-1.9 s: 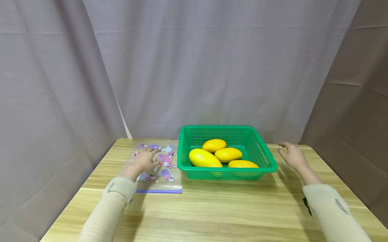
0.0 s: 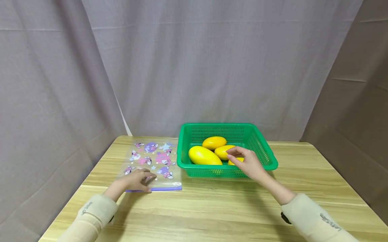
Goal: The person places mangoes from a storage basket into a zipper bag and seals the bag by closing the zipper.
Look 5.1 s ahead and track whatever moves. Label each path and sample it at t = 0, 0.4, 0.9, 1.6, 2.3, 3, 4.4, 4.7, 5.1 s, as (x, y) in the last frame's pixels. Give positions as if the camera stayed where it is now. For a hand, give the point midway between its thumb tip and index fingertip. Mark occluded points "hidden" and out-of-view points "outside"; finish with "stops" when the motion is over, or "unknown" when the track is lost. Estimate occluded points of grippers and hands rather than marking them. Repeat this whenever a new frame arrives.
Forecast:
clear zipper bag with purple cartoon print: (152, 163) (147, 163) (139, 165) (137, 158) (143, 151) (147, 154) (144, 148) (148, 151) (141, 147)
left hand: (161, 183) (159, 184) (155, 184) (147, 167) (148, 154) (151, 145) (141, 136) (142, 135) (132, 132)
right hand: (233, 154) (223, 160) (204, 171) (177, 180) (165, 155) (171, 151) (157, 167) stops

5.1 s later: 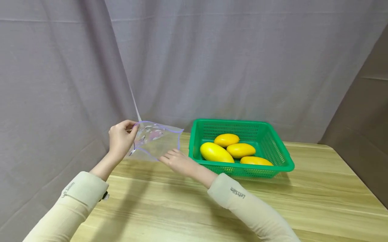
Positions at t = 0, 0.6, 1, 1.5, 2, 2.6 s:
left hand: (146, 125) (154, 129) (156, 128) (154, 128) stops
right hand: (170, 160) (171, 162) (171, 160) (181, 155) (197, 155) (220, 148)

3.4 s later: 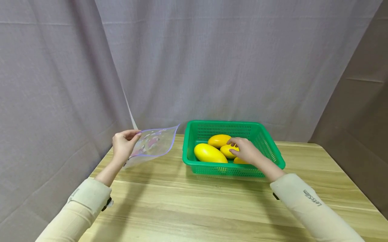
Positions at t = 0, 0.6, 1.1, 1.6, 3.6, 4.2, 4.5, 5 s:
right hand: (234, 147) (243, 153) (249, 157) (251, 159) (257, 162) (254, 159) (252, 157) (249, 154)

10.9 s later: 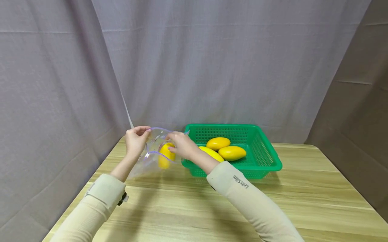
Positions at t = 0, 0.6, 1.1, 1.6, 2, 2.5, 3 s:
clear zipper bag with purple cartoon print: (156, 152) (155, 151) (151, 152) (149, 151) (146, 144) (146, 146) (149, 147)
yellow mango: (167, 155) (159, 163) stops
left hand: (157, 129) (154, 125) (149, 126) (143, 121) (135, 112) (137, 116) (144, 121)
right hand: (174, 144) (174, 149) (178, 161) (174, 141) (172, 133) (169, 140) (182, 123)

